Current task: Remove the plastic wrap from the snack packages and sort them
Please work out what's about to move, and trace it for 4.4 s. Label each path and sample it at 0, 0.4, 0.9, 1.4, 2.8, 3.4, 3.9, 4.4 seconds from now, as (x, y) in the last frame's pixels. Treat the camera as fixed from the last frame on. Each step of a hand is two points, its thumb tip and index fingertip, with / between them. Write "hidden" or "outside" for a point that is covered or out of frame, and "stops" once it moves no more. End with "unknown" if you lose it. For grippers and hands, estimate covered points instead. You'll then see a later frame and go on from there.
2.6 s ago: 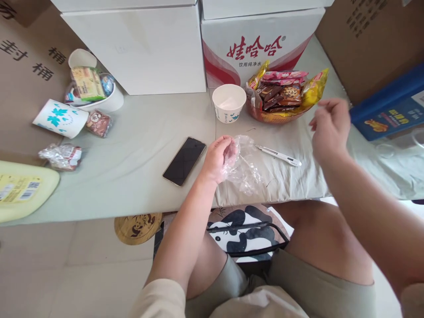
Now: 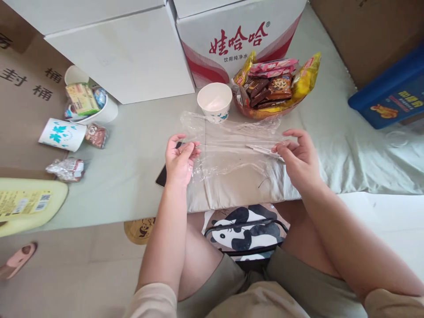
clear plastic wrap sheet: (233, 146) (237, 155) (240, 165) (239, 163) (227, 164) (233, 198) (234, 183) (237, 177)
left hand: (196, 142)/(185, 137) (210, 159)/(206, 148) (202, 152)/(201, 153) (200, 146)/(195, 152) (190, 142)/(191, 148) (226, 155)/(223, 160) (224, 166)/(221, 153) (188, 138)/(194, 141)
right hand: (275, 147)/(279, 138) (275, 152)/(272, 148) (280, 150)/(279, 151) (276, 145)/(285, 140) (254, 180)/(270, 189) (235, 200)/(244, 201) (241, 189)/(252, 192) (250, 172)/(255, 179)

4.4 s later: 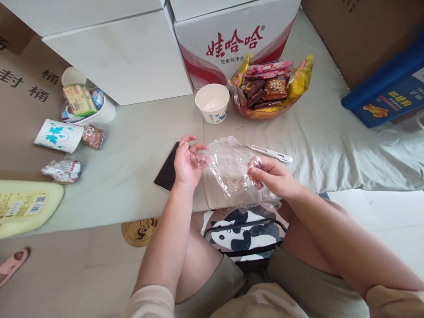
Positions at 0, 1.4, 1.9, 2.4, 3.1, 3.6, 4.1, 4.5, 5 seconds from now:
clear plastic wrap sheet: (235, 175) (247, 165) (247, 183) (242, 176) (239, 159) (238, 166) (238, 163) (241, 155) (241, 164)
left hand: (187, 137)/(193, 140) (231, 158)/(231, 159) (228, 164)/(230, 167) (230, 164)/(226, 150) (230, 160)/(228, 160) (223, 160)/(225, 155) (226, 167)/(222, 149) (222, 157)/(215, 150) (238, 165)/(233, 161)
right hand: (248, 170)/(253, 177) (257, 163)/(257, 167) (261, 164)/(266, 172) (246, 167)/(250, 145) (245, 162)/(251, 164) (259, 158)/(260, 160) (252, 162)/(254, 147) (251, 158)/(255, 159) (243, 162)/(248, 164)

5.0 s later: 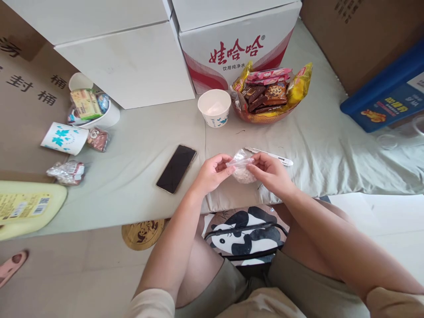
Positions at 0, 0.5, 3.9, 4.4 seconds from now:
brown snack packet: (97, 140) (97, 140) (241, 143) (236, 130)
clear plastic wrap sheet: (97, 140) (97, 140) (239, 143) (236, 132)
white utility knife: (272, 157) (272, 157) hidden (267, 150)
left hand: (240, 168)/(234, 164) (245, 172)/(238, 158) (246, 148)/(251, 145) (228, 146)/(223, 137)
right hand: (245, 165)/(249, 167) (244, 169)/(248, 152) (255, 159)/(261, 144) (269, 152)/(267, 150)

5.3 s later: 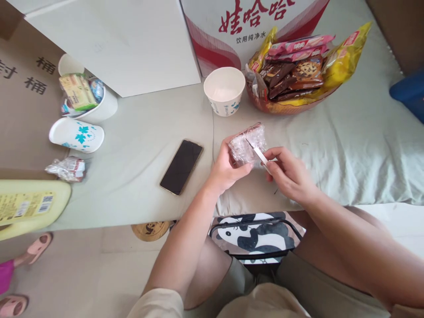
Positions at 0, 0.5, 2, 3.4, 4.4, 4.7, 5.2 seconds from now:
brown snack packet: (246, 145) (243, 139) (224, 133) (230, 150) (249, 159) (253, 159) (254, 160)
clear plastic wrap sheet: (248, 147) (242, 141) (225, 134) (230, 148) (242, 158) (243, 159) (246, 160)
white utility knife: (261, 156) (261, 159) (260, 157) (273, 140) (295, 132) stops
left hand: (258, 165)/(240, 141) (255, 157)/(232, 140) (234, 148)/(217, 134) (223, 145)/(216, 139) (230, 155)/(226, 142) (217, 155)/(218, 143) (223, 157)/(228, 152)
right hand: (266, 164)/(262, 161) (261, 167)/(263, 164) (264, 162)/(263, 162) (279, 152)/(273, 148) (268, 161)/(264, 163) (282, 156)/(277, 152) (274, 156)/(269, 156)

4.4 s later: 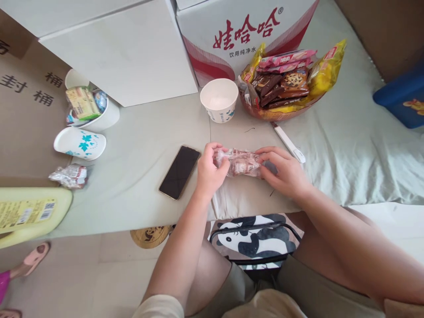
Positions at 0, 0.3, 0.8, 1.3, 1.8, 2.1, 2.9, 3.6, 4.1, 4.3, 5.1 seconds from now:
clear plastic wrap sheet: (237, 163) (239, 163) (242, 164) (244, 163) (245, 161) (244, 162) (248, 161) (241, 169) (239, 173) (239, 175) (246, 185)
left hand: (226, 159)/(222, 148) (214, 159)/(215, 148) (220, 161)/(224, 156) (227, 158)/(229, 159) (227, 158)/(226, 161) (227, 157)/(216, 166) (214, 171)/(210, 171) (218, 175)/(218, 172) (205, 167)/(209, 168) (204, 162)/(208, 161) (222, 171)/(220, 177)
right hand: (262, 165)/(259, 166) (275, 160)/(271, 155) (268, 160)/(264, 160) (266, 157)/(263, 161) (270, 158)/(268, 164) (271, 157)/(271, 162) (278, 161)/(282, 167) (266, 181)/(246, 178) (264, 185)/(253, 194) (260, 191)/(248, 185) (265, 187)/(271, 193)

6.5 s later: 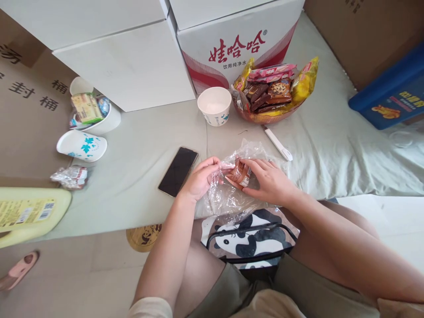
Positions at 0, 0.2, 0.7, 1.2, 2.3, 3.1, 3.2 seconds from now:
brown snack packet: (238, 174) (241, 169) (292, 93) (268, 100) stops
clear plastic wrap sheet: (233, 187) (231, 186) (235, 179) (236, 180) (237, 177) (230, 160) (229, 159)
left hand: (223, 166)/(218, 169) (213, 159)/(209, 162) (212, 159)/(208, 161) (212, 159)/(209, 162) (201, 151)/(209, 151) (186, 144)/(188, 156) (185, 142)/(187, 155)
right hand: (245, 184)/(238, 161) (250, 182)/(242, 161) (276, 114)/(287, 107) (262, 127)/(263, 107) (249, 153)/(252, 158) (270, 135)/(259, 137) (257, 145)/(255, 139)

